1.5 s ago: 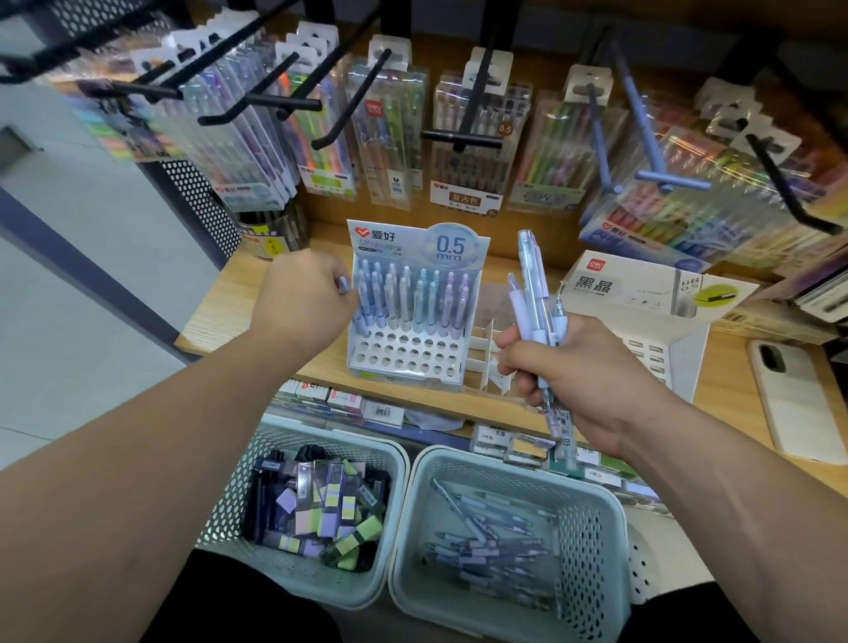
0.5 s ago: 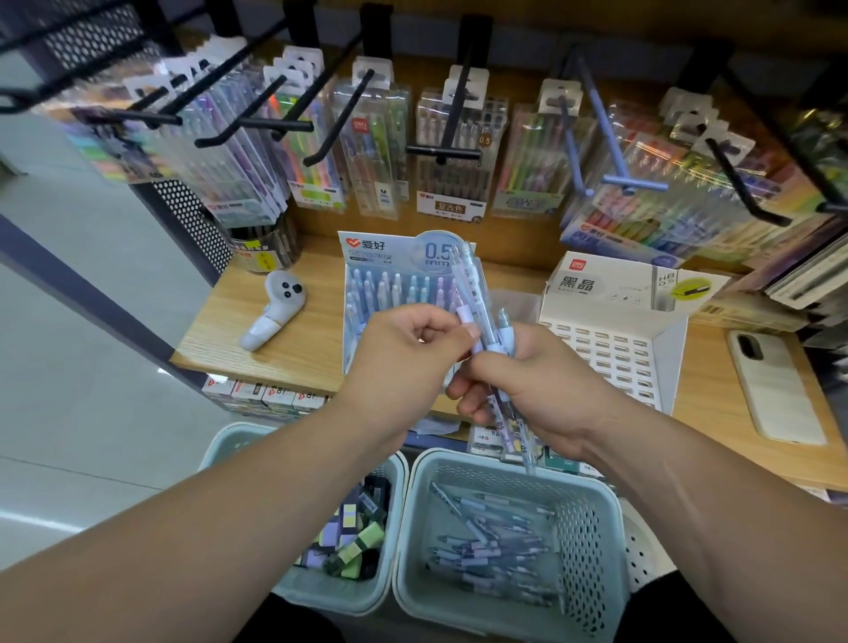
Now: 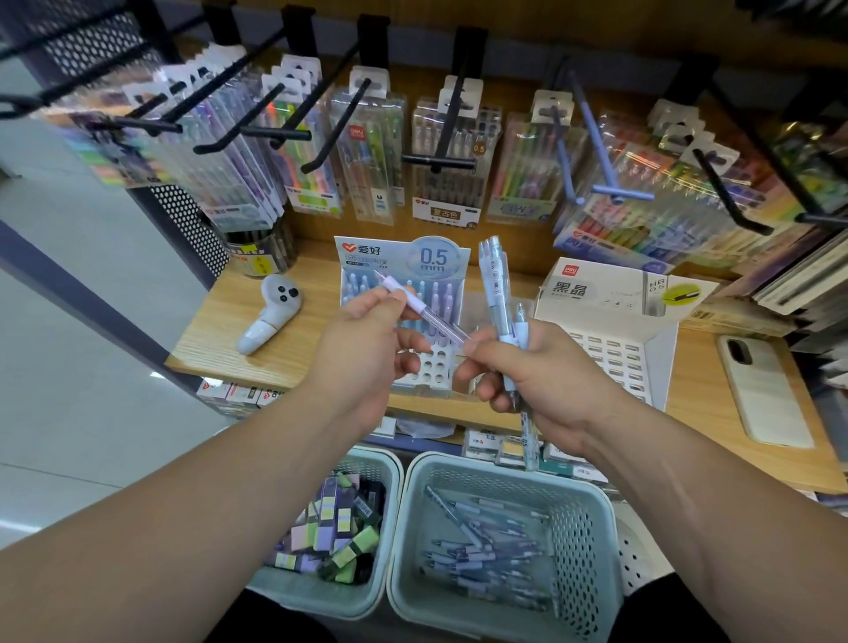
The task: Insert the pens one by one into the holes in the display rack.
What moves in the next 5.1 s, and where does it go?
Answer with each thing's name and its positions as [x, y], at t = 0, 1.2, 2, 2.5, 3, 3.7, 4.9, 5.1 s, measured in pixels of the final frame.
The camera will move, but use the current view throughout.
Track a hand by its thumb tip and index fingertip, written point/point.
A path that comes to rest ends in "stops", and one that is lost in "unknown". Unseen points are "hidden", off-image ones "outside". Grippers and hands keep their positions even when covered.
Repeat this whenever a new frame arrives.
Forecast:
light blue pen: hidden [551, 296] [551, 289] [502, 322] [460, 310] [463, 350] [400, 317] [404, 317]
lilac pen: hidden [563, 318] hidden hidden [521, 305] [512, 303] [527, 297] [524, 304]
light blue pen: [501, 302] [558, 298] [557, 302] [525, 336] [539, 305] [523, 307] [540, 297] [544, 301]
light blue pen: [526, 384] [588, 384] [585, 383] [554, 435] [556, 388] [568, 380] [584, 376] [583, 380]
left hand: [401, 298]/[418, 303] [422, 309]/[413, 322] [434, 333]/[419, 345] [509, 313]/[500, 341] [453, 287]/[466, 295] [468, 351]/[465, 329] [405, 321]/[389, 337] [411, 324]/[398, 341]
right hand: [464, 346]/[464, 347] [520, 349]/[524, 349] [524, 358]/[514, 346] [491, 381]/[475, 374] [497, 329]/[490, 328] [507, 352]/[504, 356] [521, 331]/[519, 341] [526, 333]/[515, 348]

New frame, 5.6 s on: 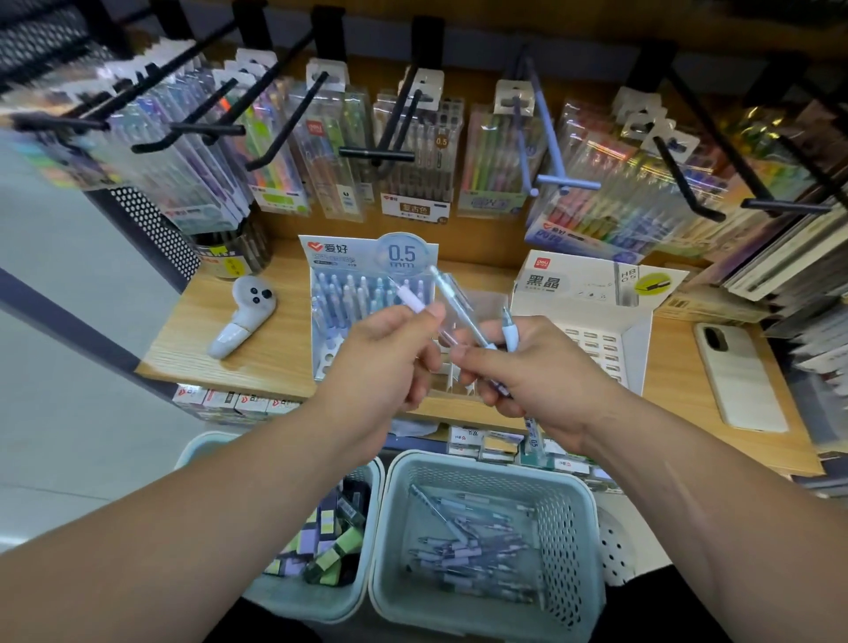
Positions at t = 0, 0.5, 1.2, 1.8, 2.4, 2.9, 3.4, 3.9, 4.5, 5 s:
lilac pen: [431, 318] [433, 324] [424, 353] [410, 318] [413, 314] [416, 315] hidden hidden hidden hidden
light blue pen: [466, 318] [502, 277] [498, 286] [532, 285] [518, 314] [510, 316] [439, 301] [358, 291] [375, 309] [383, 311]
light blue pen: [522, 382] [536, 366] [550, 363] [576, 365] [563, 374] [560, 379] [530, 377] [497, 375] [529, 370] [539, 373]
left hand: [438, 308]/[437, 338] [406, 331]/[412, 324] [440, 342]/[430, 343] [415, 326]/[405, 334] [427, 310]/[407, 311] [424, 305]/[414, 306] [427, 272]/[433, 299] [325, 248]/[341, 272] [382, 300]/[379, 304] [394, 307]/[378, 293]
right hand: [451, 353]/[452, 359] [482, 310]/[482, 318] [489, 321]/[490, 340] [521, 322]/[523, 338] [523, 327]/[498, 341] [511, 324]/[490, 334] [458, 321]/[452, 335] [441, 298]/[428, 326] [502, 284]/[469, 323] [512, 289]/[482, 325]

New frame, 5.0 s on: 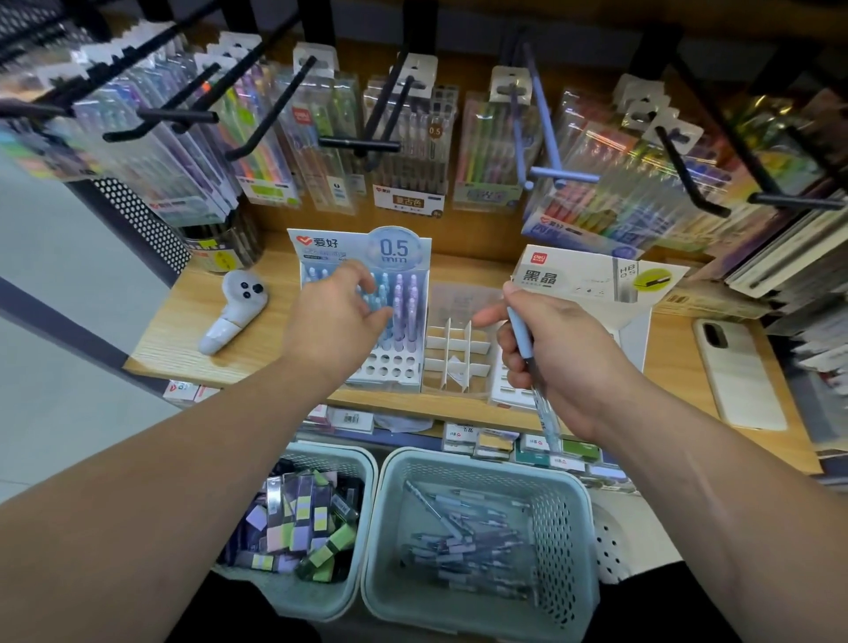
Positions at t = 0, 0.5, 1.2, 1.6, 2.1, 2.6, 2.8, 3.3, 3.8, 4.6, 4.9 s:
light blue pen: [534, 371] [475, 333] [353, 317] [356, 313] [376, 333] [370, 328] stops
bunch of pastel pens: [466, 548] [466, 548] [466, 548] [466, 548] [466, 548] [466, 548] [466, 548] [466, 548] [464, 539] [459, 555] [456, 562]
left hand: [386, 303]/[369, 289] [433, 322]/[439, 359] [320, 290]/[314, 303] [342, 296]/[322, 315] [373, 322]/[346, 336] [374, 340]/[346, 344] [350, 401]/[328, 407] [379, 502]/[361, 511] [379, 526]/[360, 509] [376, 524]/[360, 516] [376, 522]/[360, 516]
right hand: [507, 286]/[475, 323] [518, 263]/[484, 290] [425, 324]/[428, 319] [409, 309]/[420, 301] [420, 326]/[424, 307] [435, 361]/[436, 360] [463, 469]/[471, 475] [481, 542]/[497, 511] [472, 531]/[484, 489] [460, 589]/[468, 542] [456, 592]/[465, 562]

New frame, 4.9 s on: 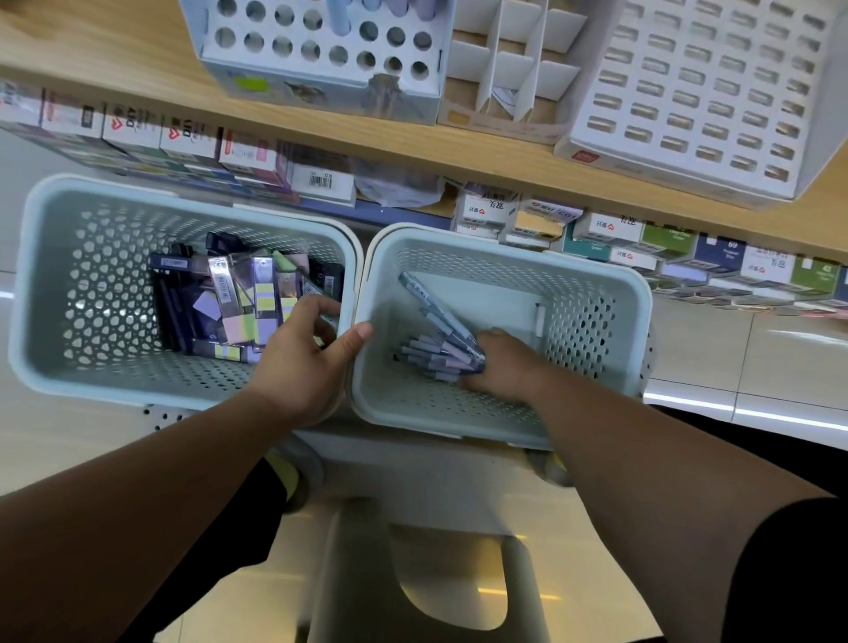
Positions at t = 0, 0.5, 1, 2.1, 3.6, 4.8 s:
bunch of pastel pens: [457, 358] [454, 364] [456, 374] [482, 363] hidden hidden
light blue pen: hidden hidden hidden hidden [523, 37] outside
right hand: [457, 387]/[468, 359] [451, 388]/[469, 382] [448, 396]/[472, 390] [479, 380]/[485, 335] [616, 226]/[522, 176] [524, 52]/[538, 58]

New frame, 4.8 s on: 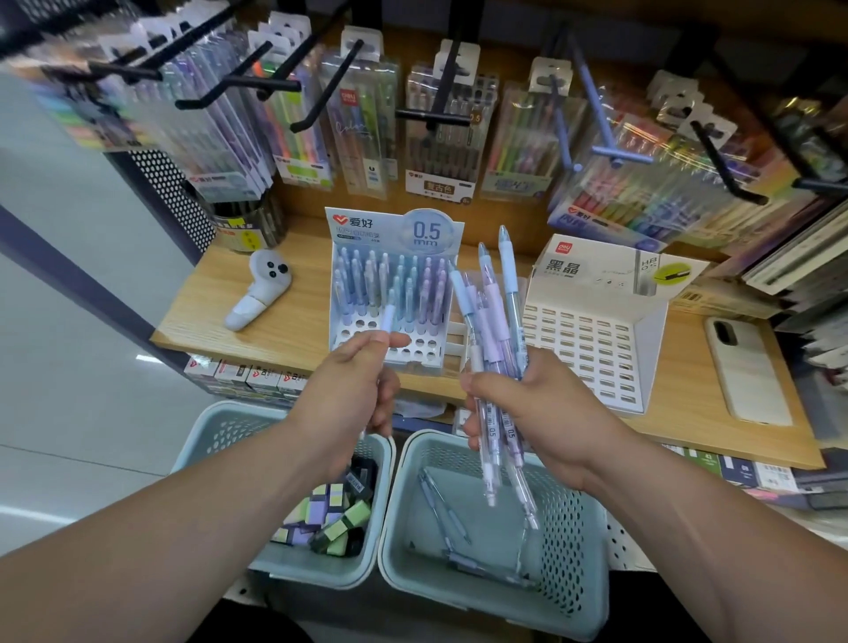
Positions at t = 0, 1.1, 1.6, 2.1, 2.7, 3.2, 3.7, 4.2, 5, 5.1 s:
bunch of pastel pens: [496, 371] [491, 364] [495, 364] [499, 362] [464, 385] [455, 402] [481, 375] [483, 369] [510, 354] [513, 355]
light blue pen: [384, 338] [306, 276] [342, 288] [354, 288] hidden hidden hidden hidden hidden hidden
light blue pen: [511, 294] [504, 299] [507, 298] [514, 300] [448, 321] [420, 312] [327, 251] [414, 340] [410, 338] [401, 351]
light blue pen: [472, 325] [466, 328] [468, 322] [473, 320] hidden hidden [456, 335] [461, 305] [501, 289] [505, 288]
left hand: [380, 339]/[407, 342] [320, 285]/[313, 266] [349, 290]/[341, 277] [363, 275]/[342, 270] [424, 260]/[420, 284] [392, 258]/[388, 274] [263, 201]/[296, 214] [379, 276]/[396, 293] [388, 362]/[389, 384] [375, 355]/[378, 372]
right hand: [463, 381]/[468, 381] [457, 377]/[462, 375] [459, 380]/[462, 378] [466, 383]/[470, 383] [447, 413]/[457, 404] [437, 428]/[446, 417] [452, 392]/[463, 382] [442, 370]/[443, 357] [472, 356]/[481, 343] [475, 355]/[484, 344]

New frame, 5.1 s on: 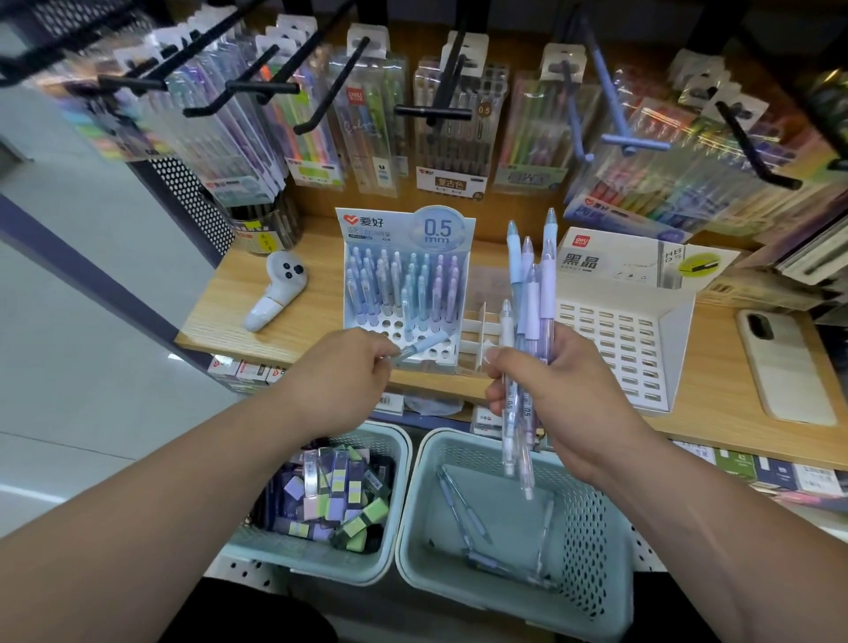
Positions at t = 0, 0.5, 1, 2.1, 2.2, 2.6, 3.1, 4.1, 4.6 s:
bunch of pastel pens: [526, 354] [543, 360] [561, 356] [491, 387] [487, 388] [489, 377] [508, 377] [512, 373] [544, 346]
light blue pen: [413, 350] [392, 312] [407, 309] hidden hidden hidden hidden hidden hidden
light blue pen: [517, 285] [534, 289] [550, 285] [453, 328] [450, 330] [433, 318] [450, 316] [384, 263] [453, 360]
left hand: [387, 355]/[390, 372] [405, 311]/[388, 304] [425, 308]/[400, 302] [453, 312]/[454, 318] [453, 326]/[454, 322] [432, 305]/[437, 303] [461, 336]/[454, 307] [393, 260]/[402, 245] [440, 363]/[470, 380]
right hand: [487, 355]/[496, 343] [500, 358]/[513, 348] [520, 357]/[530, 347] [453, 409]/[459, 394] [452, 411]/[458, 396] [452, 392]/[457, 374] [467, 388]/[461, 361] [473, 381]/[470, 363] [500, 339]/[507, 324]

